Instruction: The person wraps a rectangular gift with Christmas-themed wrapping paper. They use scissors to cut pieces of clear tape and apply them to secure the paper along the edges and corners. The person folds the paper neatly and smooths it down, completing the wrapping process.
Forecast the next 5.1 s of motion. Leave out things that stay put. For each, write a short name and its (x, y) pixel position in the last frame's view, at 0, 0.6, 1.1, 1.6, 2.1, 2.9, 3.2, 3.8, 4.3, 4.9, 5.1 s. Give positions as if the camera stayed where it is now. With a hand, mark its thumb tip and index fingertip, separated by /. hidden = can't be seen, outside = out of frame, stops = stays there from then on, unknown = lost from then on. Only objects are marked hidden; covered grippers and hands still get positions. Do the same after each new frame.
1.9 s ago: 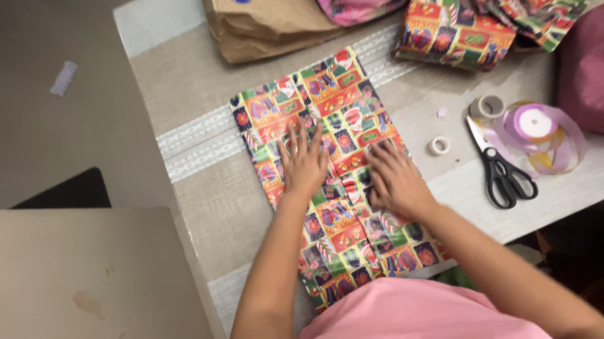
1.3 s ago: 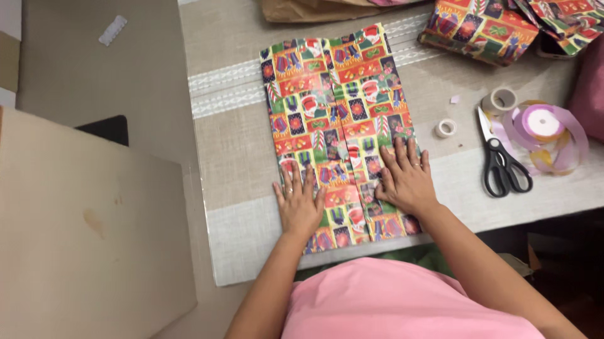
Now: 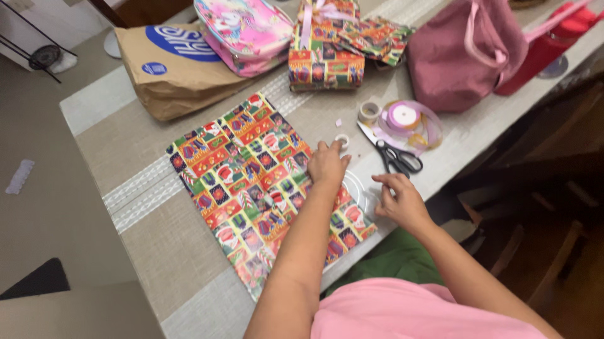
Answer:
small white tape roll: (342, 142) (342, 162) (315, 187) (296, 217) (297, 191) (308, 213) (309, 214) (315, 201) (295, 206) (284, 216) (287, 219)
black-handled scissors: (388, 152) (388, 152) (388, 152) (388, 152) (388, 152) (388, 152) (388, 152) (383, 154) (367, 197) (344, 212) (343, 213)
left hand: (346, 157)/(339, 149) (344, 174)/(335, 163) (319, 202)/(302, 175) (282, 208)/(294, 180) (280, 194)/(271, 185) (316, 214)/(307, 195) (320, 214)/(313, 198) (315, 203)/(310, 182) (292, 209)/(295, 184) (281, 219)/(290, 194) (284, 221)/(294, 195)
right hand: (384, 190)/(376, 180) (352, 160)/(349, 156) (334, 178)/(324, 164) (311, 207)/(300, 192) (311, 193)/(312, 183) (316, 201)/(321, 191) (321, 202)/(324, 186) (396, 186)/(394, 152) (396, 222)/(361, 195) (384, 236)/(340, 214) (382, 234)/(341, 215)

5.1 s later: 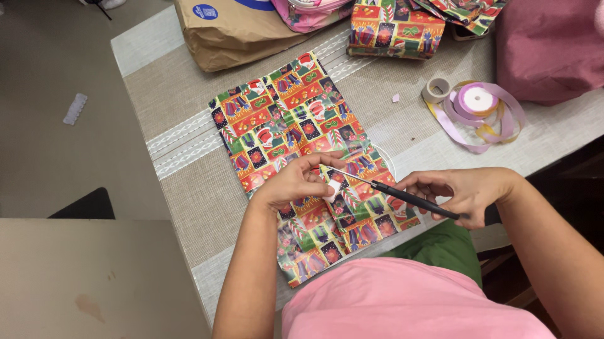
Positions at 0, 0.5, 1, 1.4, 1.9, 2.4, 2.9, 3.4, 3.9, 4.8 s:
folded Christmas wrapping paper sheet: (307, 165) (307, 165) (307, 165) (307, 165) (307, 165) (305, 160) (304, 157) (302, 156) stops
small white tape roll: (332, 189) (340, 188) (371, 156) (392, 134) stops
black-handled scissors: (394, 192) (407, 185) (440, 133) (434, 133) stops
left hand: (330, 192)/(343, 166) (339, 186)/(350, 152) (394, 136)/(421, 108) (388, 157)/(401, 123) (361, 180)/(364, 150) (304, 201)/(281, 182) (305, 203)/(293, 180) (319, 189)/(308, 174) (326, 195)/(310, 172) (334, 207)/(309, 171)
right hand: (437, 222)/(391, 194) (442, 217)/(403, 188) (446, 158)/(448, 134) (423, 139)/(417, 133) (373, 153)/(375, 156) (349, 174)/(350, 141) (352, 180)/(351, 146) (318, 164)/(310, 150) (325, 179)/(325, 177) (325, 195)/(325, 190)

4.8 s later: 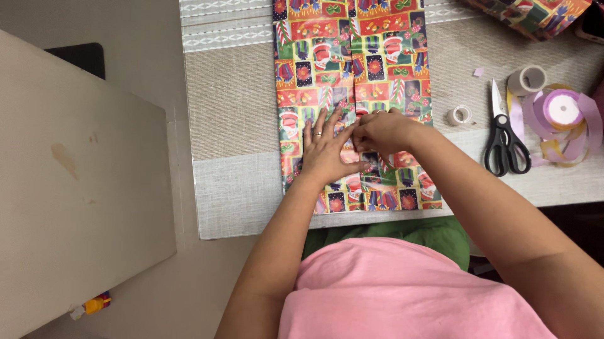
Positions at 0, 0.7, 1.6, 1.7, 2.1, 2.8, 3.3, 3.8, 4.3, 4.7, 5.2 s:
folded Christmas wrapping paper sheet: (355, 99) (355, 97) (356, 114) (355, 109) (354, 111) (362, 108) (361, 100) (362, 111) (360, 82) (355, 76) (357, 77)
left hand: (367, 170)/(357, 122) (368, 171)/(357, 121) (347, 162)/(340, 135) (332, 167)/(319, 140) (320, 177)/(323, 160) (281, 203)/(306, 184) (280, 190)/(302, 176) (281, 190)/(304, 170) (294, 154)/(290, 149) (298, 132)/(288, 139) (298, 133)/(280, 115)
right hand: (361, 154)/(361, 149) (361, 153)/(362, 141) (385, 154)/(386, 132) (395, 168)/(397, 136) (400, 168)/(399, 142) (440, 214)/(419, 185) (448, 216)/(420, 175) (440, 202)/(416, 167) (429, 142)/(433, 141) (423, 126)/(435, 127) (420, 122)/(438, 122)

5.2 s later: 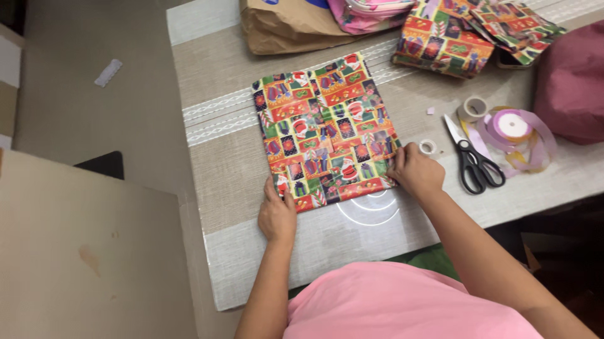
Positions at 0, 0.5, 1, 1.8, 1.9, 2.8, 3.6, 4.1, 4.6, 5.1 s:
left hand: (287, 190)/(269, 177) (290, 190)/(274, 173) (338, 190)/(333, 174) (358, 194)/(343, 169) (350, 190)/(338, 167) (347, 192)/(337, 169) (335, 187)/(328, 167) (334, 180)/(324, 159) (319, 180)/(301, 161) (295, 187)/(273, 170)
right hand: (391, 159)/(407, 156) (351, 196)/(344, 168) (348, 200)/(343, 170) (348, 201)/(346, 172) (354, 196)/(350, 170) (357, 159)/(351, 139) (341, 173)/(341, 149) (342, 171)/(339, 149) (352, 172)/(350, 143) (374, 167)/(373, 142)

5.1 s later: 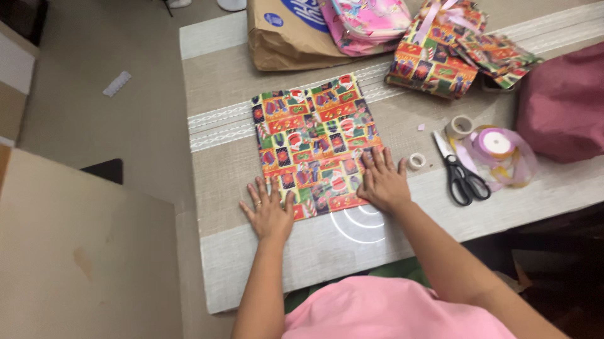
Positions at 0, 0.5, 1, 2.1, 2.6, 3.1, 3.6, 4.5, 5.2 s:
left hand: (290, 193)/(270, 177) (279, 199)/(254, 183) (351, 197)/(342, 172) (354, 191)/(349, 156) (351, 187)/(349, 155) (348, 170)/(346, 159) (348, 170)/(349, 168) (315, 189)/(315, 173) (329, 177)/(323, 167)

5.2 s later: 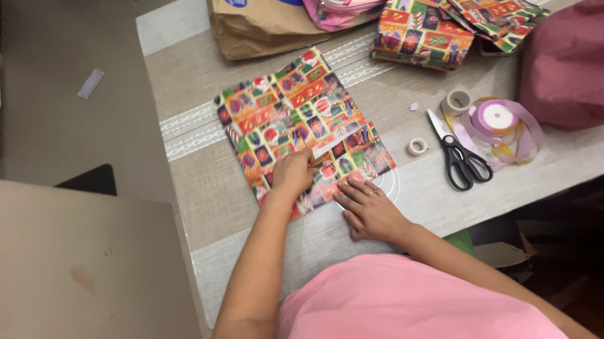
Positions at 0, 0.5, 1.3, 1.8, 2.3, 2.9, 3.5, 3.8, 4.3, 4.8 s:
folded Christmas wrapping paper sheet: (303, 134) (307, 126) (309, 119) (305, 129) (303, 130) (299, 134) (299, 139) (296, 137) (308, 134) (314, 132)
left hand: (317, 172)/(309, 162) (321, 178)/(325, 171) (331, 168)/(329, 171) (315, 173)/(324, 171) (325, 178)/(326, 176) (332, 170)/(326, 171) (345, 191)/(341, 180) (357, 193)/(344, 170) (331, 208)/(330, 188) (320, 209)/(316, 203)
right hand: (349, 214)/(337, 193) (347, 208)/(335, 182) (349, 202)/(337, 180) (356, 204)/(345, 183) (361, 201)/(352, 189) (359, 211)/(342, 196) (393, 243)/(377, 239) (336, 193)/(332, 186) (350, 204)/(323, 178) (339, 197)/(328, 195)

